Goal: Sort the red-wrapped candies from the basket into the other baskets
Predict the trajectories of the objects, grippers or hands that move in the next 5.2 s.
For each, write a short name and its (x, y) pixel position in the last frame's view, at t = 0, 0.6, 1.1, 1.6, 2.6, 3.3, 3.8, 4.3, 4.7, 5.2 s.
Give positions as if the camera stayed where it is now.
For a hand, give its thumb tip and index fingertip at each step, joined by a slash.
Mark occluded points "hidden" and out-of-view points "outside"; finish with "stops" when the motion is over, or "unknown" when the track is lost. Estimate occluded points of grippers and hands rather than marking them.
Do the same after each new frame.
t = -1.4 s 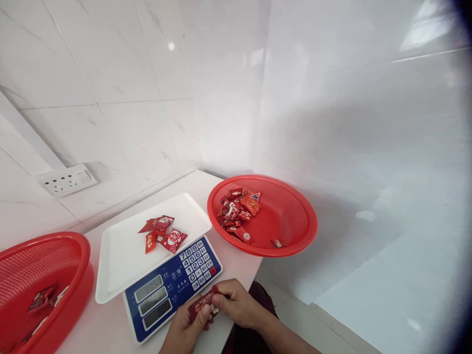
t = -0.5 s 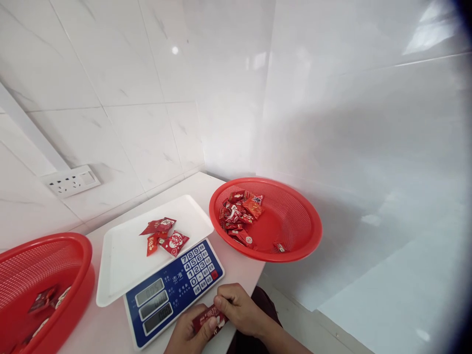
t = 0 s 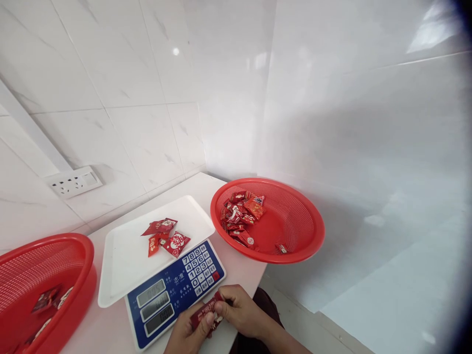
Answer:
dark red candy packet: (207, 314) (210, 317) (208, 317) (209, 315) (210, 319) (211, 320) (208, 315) (209, 316) (209, 316) (219, 311)
left hand: (213, 313)/(214, 327) (218, 318)/(210, 334) (217, 317)/(215, 329) (216, 315)/(214, 329) (219, 320)/(215, 333) (220, 320)/(213, 334) (218, 314)/(216, 328) (218, 318)/(216, 333) (216, 316)/(216, 331) (212, 315)/(213, 337)
right hand: (215, 308)/(216, 319) (212, 313)/(224, 318) (211, 307)/(221, 323) (216, 298)/(222, 321) (214, 302)/(227, 315) (215, 298)/(231, 315) (216, 302)/(223, 319) (216, 300)/(224, 322) (219, 304)/(224, 318) (220, 291)/(224, 308)

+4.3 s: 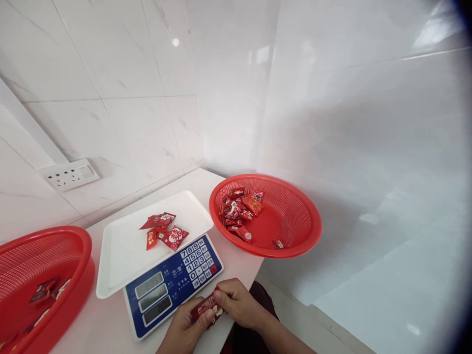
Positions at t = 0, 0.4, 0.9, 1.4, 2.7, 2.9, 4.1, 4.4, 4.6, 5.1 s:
dark red candy packet: (206, 307) (206, 306) (216, 302) (218, 303) hidden hidden hidden hidden hidden hidden
bunch of red candy packets: (167, 230) (167, 230) (167, 230) (167, 230) (167, 230) (168, 236) (164, 226) (157, 224) (113, 223) (23, 310)
left hand: (215, 308)/(212, 323) (214, 306)/(213, 321) (209, 306)/(210, 326) (30, 317)/(25, 293) (143, 243)/(152, 220) (157, 228)/(167, 221) (146, 230)/(153, 229) (136, 226)/(145, 225) (79, 230)/(94, 226) (118, 254)/(117, 235)
right hand: (213, 292)/(221, 312) (216, 295)/(221, 309) (218, 283)/(221, 300) (217, 288)/(223, 305) (208, 230)/(203, 218) (174, 251)/(167, 233) (161, 226)/(156, 216) (154, 228)/(151, 219) (163, 224)/(159, 219) (162, 248)/(153, 230)

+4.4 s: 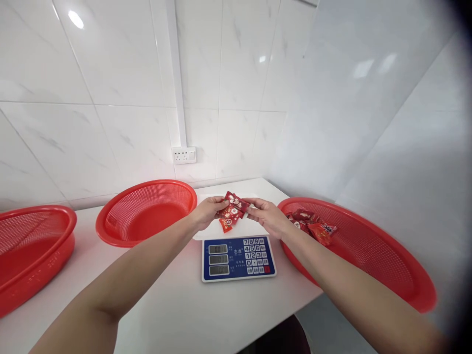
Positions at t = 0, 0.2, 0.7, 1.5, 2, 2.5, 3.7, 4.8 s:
bunch of red candy packets: (234, 206) (203, 193) (148, 221) stops
orange-red wrapped candies: (227, 223) (227, 223) (228, 220) (231, 209) (171, 220) (165, 225) stops
left hand: (231, 201)/(234, 203) (199, 189)/(204, 190) (212, 214)/(210, 202) (228, 209)/(230, 210) (176, 209)/(176, 200) (252, 254)/(257, 247) (279, 266)/(285, 262) unknown
right hand: (245, 208)/(241, 200) (247, 208)/(242, 204) (234, 225)/(229, 210) (260, 220)/(253, 210) (326, 255)/(314, 239) (335, 271)/(327, 265) (308, 264)/(290, 239) (319, 244)/(311, 236)

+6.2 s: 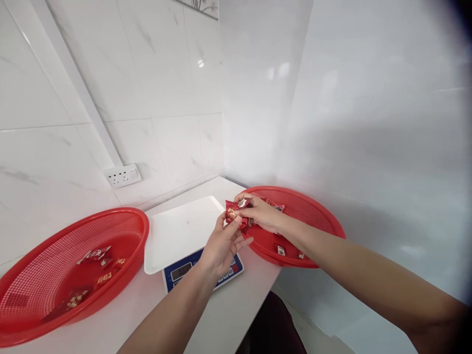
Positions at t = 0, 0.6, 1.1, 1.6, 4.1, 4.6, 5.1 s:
red candy with gold picture: (232, 211) (183, 213) (180, 216) (188, 227) stops
small red candy: hidden (192, 226) (183, 237) stops
pair of dark red candies: (244, 205) (211, 217) (206, 220) (209, 217) (205, 223) stops
left hand: (239, 217)/(235, 211) (188, 218)/(183, 216) (182, 221)/(179, 218) (182, 217)/(181, 218) (148, 321)/(152, 295) (150, 313)/(151, 285) (108, 308)/(101, 287)
right hand: (233, 212)/(236, 204) (204, 211)/(202, 210) (199, 214)/(200, 225) (199, 214)/(203, 208) unknown

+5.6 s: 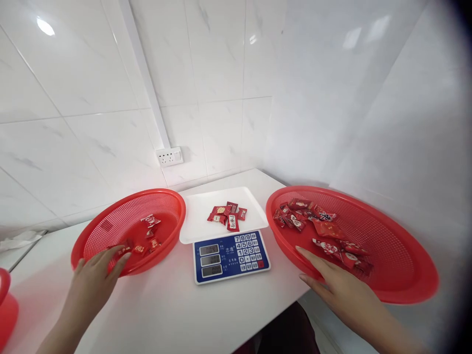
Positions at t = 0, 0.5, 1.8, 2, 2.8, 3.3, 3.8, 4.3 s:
red candy with gold picture: (219, 210) hidden (214, 205) (215, 205) (210, 205) (207, 206) (210, 207) (211, 208)
right hand: (304, 272)/(298, 249) (277, 288)/(265, 264) (270, 303)/(258, 281) (270, 304)/(258, 281) (239, 243)/(234, 226) (230, 224)/(228, 217) (243, 220)/(236, 209) (244, 221)/(241, 210)

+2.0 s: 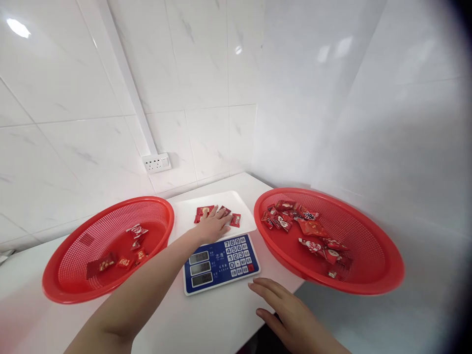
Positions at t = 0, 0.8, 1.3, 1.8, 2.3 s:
small red candy: hidden (210, 219) (202, 221) (202, 223) (203, 226)
red candy with white label: (219, 223) (214, 226) (218, 228) (228, 223) (229, 227)
left hand: (231, 227)/(233, 215) (209, 221)/(211, 209) (203, 224)/(206, 219) (202, 225)/(208, 216) (204, 236)/(205, 219)
right hand: (260, 310)/(248, 287) (227, 249)/(223, 232) (219, 230)/(217, 223) (232, 225)/(225, 215) (233, 226)/(230, 215)

